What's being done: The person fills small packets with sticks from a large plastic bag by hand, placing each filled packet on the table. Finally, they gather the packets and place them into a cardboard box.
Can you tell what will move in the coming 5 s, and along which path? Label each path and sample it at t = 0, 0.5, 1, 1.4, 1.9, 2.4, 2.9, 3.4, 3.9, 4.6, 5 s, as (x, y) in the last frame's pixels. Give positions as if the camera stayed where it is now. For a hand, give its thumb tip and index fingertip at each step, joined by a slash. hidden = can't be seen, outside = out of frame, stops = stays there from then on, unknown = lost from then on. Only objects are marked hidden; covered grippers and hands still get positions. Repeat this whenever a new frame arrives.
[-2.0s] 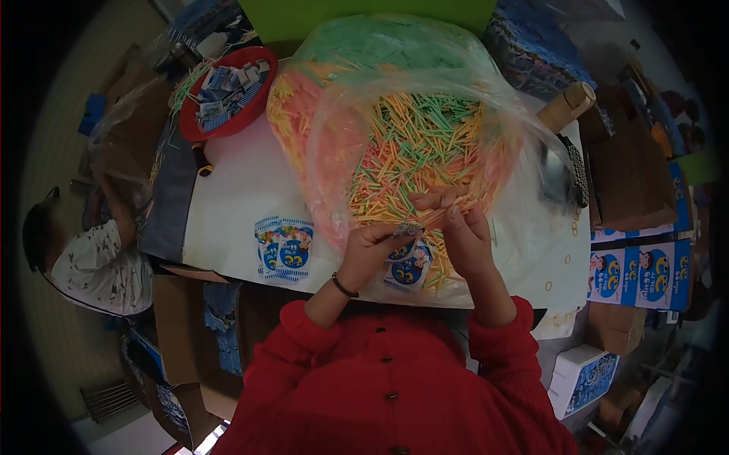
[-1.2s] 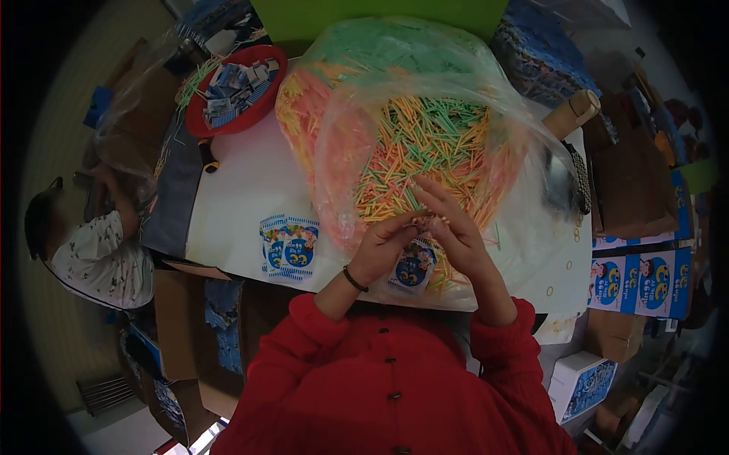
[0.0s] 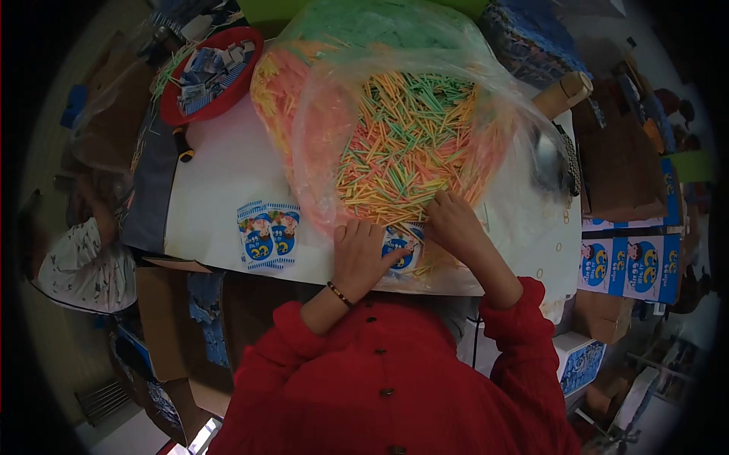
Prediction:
blue and white packet: (399, 249) (398, 241) (381, 211) (388, 218) (381, 227) (378, 222) (388, 216) (384, 211) (390, 215) (391, 214) (400, 201)
bunch of colored sticks: hidden (434, 184) (443, 170) (451, 182) (416, 180) (444, 168) (450, 182) (458, 169) (447, 180) (407, 204) hidden
left hand: (404, 248)/(380, 240) (395, 234)/(376, 231) (381, 204)/(385, 196) (383, 214)/(393, 213) (373, 217)/(386, 217) (372, 222)/(383, 215) (388, 223)/(396, 216) (380, 211)/(390, 205) (381, 221)/(387, 204) (389, 223)/(398, 201) (398, 215)/(401, 180)
right hand: (431, 224)/(434, 214) (426, 184)/(426, 164) (455, 150)/(442, 145) (460, 171)/(445, 166) (410, 182)/(426, 181) (435, 171)/(428, 160) (449, 180)/(438, 179) (452, 165)/(448, 161) (457, 172)/(447, 168) (400, 213)/(399, 186) (423, 198)/(427, 192)

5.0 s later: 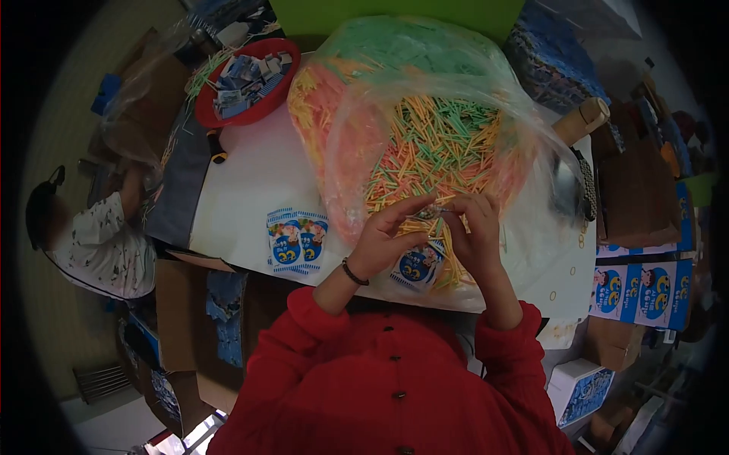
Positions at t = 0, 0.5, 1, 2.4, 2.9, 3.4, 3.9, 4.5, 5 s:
blue and white packet: (426, 217) (307, 240) stops
blue and white packet: (417, 263) (417, 263) (417, 263) (398, 242) (401, 222) (406, 227) (415, 231) (423, 219) (444, 189)
bunch of colored sticks: hidden hidden hidden (459, 158) (468, 179) (467, 198) (445, 203) (437, 203) hidden
left hand: (423, 231)/(427, 197) (304, 231)/(296, 208) (416, 264)/(394, 257) (397, 235)/(397, 226) (395, 220)/(406, 216) (401, 223)/(409, 220) (410, 237)/(418, 230) (418, 222)/(430, 218) (440, 210)/(440, 174)
right hand: (447, 216)/(451, 210) (504, 188)/(505, 187) (455, 126)/(464, 120) (447, 163)/(451, 161) (472, 169)/(464, 163) (476, 184)/(465, 180) (445, 204)/(438, 205) (431, 211)/(422, 186) (464, 192)/(468, 183)

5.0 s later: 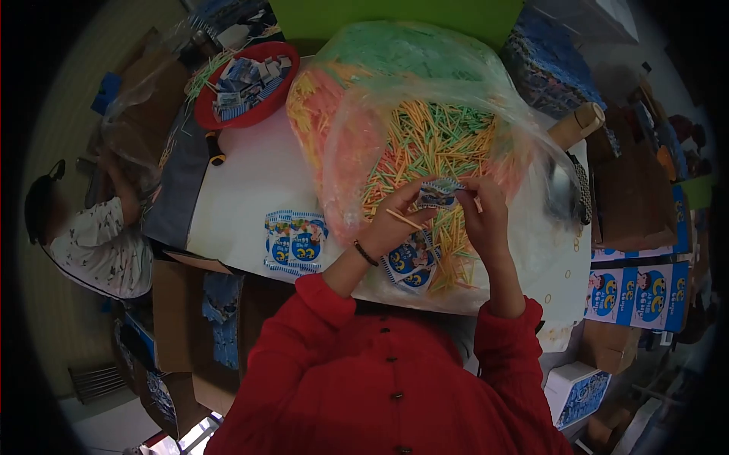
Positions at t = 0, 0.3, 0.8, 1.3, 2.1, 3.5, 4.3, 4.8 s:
blue and white packet: (440, 193) (444, 190) (277, 233) stops
blue and white packet: (407, 257) (407, 257) (407, 257) (407, 257) (423, 240) (385, 222) (412, 227) (417, 226)
bunch of colored sticks: hidden hidden hidden hidden hidden (452, 164) (472, 198) (439, 206)
left hand: (436, 214)/(436, 178) (441, 198)/(443, 165) (285, 226)/(270, 197) (407, 248)/(403, 232) (408, 240)/(410, 228) (384, 223)/(390, 215) (405, 222)/(413, 223) (414, 232)/(421, 225)
right hand: (460, 196)/(464, 187) (452, 190)/(455, 183) (475, 297)/(483, 276) (463, 234)/(464, 230) (436, 244)/(457, 234) (441, 170)/(445, 159) (481, 189)/(473, 184) (439, 213)/(428, 212)

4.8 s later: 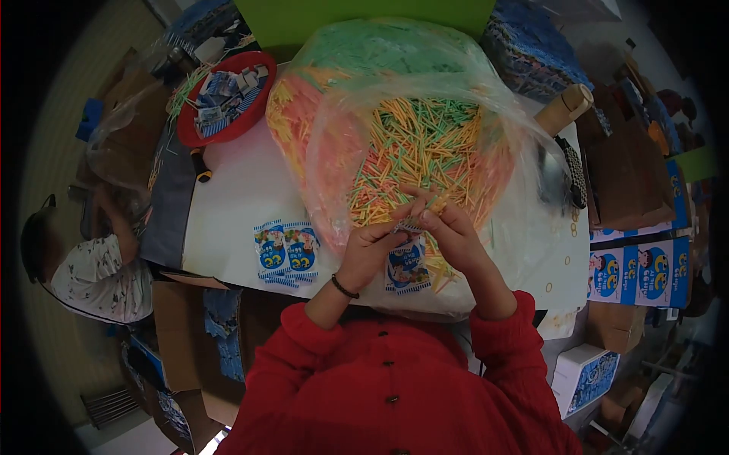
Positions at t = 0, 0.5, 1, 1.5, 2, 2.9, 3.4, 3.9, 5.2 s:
blue and white packet: (407, 229) (432, 208) (396, 235) (387, 252) (388, 256) (287, 252) stops
blue and white packet: (406, 267) (406, 267) (406, 267) (406, 267) (406, 267) (406, 267) (406, 267) (400, 244) (407, 237)
bunch of colored sticks: hidden hidden hidden hidden hidden hidden (446, 213) (457, 205) (456, 200)
left hand: (404, 235)/(411, 226) (419, 222)/(421, 186) (399, 245)/(399, 222) (401, 255)/(401, 236) (394, 268)/(397, 246) (407, 269)/(383, 258) (400, 270)/(381, 257) (389, 247)/(389, 233) (395, 231)/(404, 234)
right hand: (427, 214)/(415, 214) (444, 213)/(453, 198) (415, 232)/(420, 219) (412, 247)/(415, 240) (404, 259)/(404, 249) (442, 224)/(437, 205) (439, 221)/(436, 207) (451, 201)/(443, 201) (453, 201)/(446, 193)

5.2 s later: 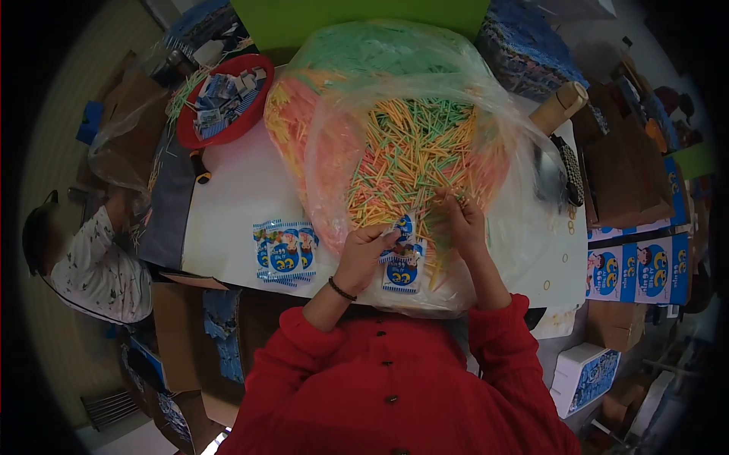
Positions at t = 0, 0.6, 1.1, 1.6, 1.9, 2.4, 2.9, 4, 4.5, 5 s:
blue and white packet: (402, 233) (392, 232) (403, 238) (379, 209) (398, 239) (403, 244) (407, 251) (416, 215) (420, 203) (407, 219)
bunch of colored sticks: (451, 198) (456, 203) (459, 204) (426, 238) (440, 229) (467, 211) (430, 223) (428, 207) hidden hidden
left hand: (391, 229)/(400, 232) (397, 231)/(405, 230) (396, 240)/(406, 237) (361, 214)/(375, 222) (376, 232)/(355, 176) (396, 254)/(404, 242) (396, 260)/(406, 246) (411, 218)/(421, 198) (419, 208)/(419, 179) (414, 230)/(411, 193)
right hand: (448, 199)/(442, 191) (460, 199)/(446, 196) (470, 197)/(450, 195) (420, 238)/(410, 238) (432, 239)/(420, 227) (471, 205)/(456, 203) (429, 226)/(421, 230) (423, 224)/(420, 183) (441, 201)/(447, 193) (451, 196)/(448, 195)

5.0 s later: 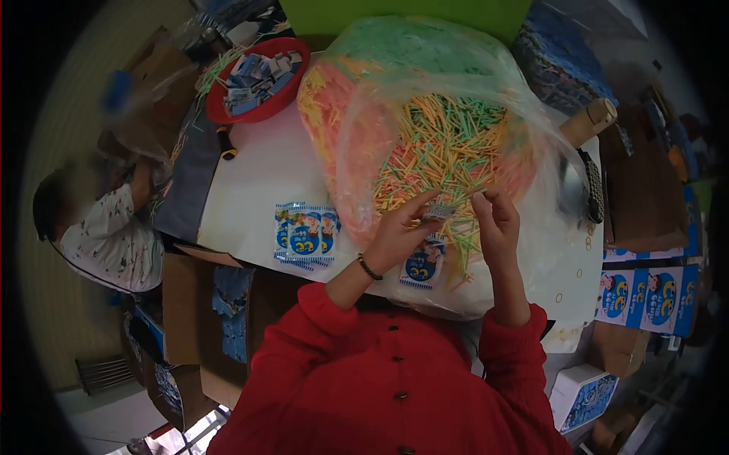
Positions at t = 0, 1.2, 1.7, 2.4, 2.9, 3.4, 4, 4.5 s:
blue and white packet: (436, 213) (391, 259) (298, 229) hidden hidden hidden hidden hidden
stack of blue and white packets: (305, 235) (305, 235) (310, 231) (294, 242) (284, 225) (288, 252) (240, 314) (231, 306)
left hand: (438, 226)/(439, 189) (388, 261)/(396, 246) (293, 223)/(261, 213) (284, 262)/(254, 226) (270, 249)/(239, 210) (269, 272)/(254, 245) (237, 311)/(231, 316) (246, 301)/(220, 311)
right hand: (479, 195)/(475, 195) (398, 251)/(389, 246) (326, 261)/(330, 242) (293, 259)/(289, 214) (281, 245)/(278, 204) (281, 268)/(270, 238) (273, 278)/(265, 249) (276, 277)/(267, 258)

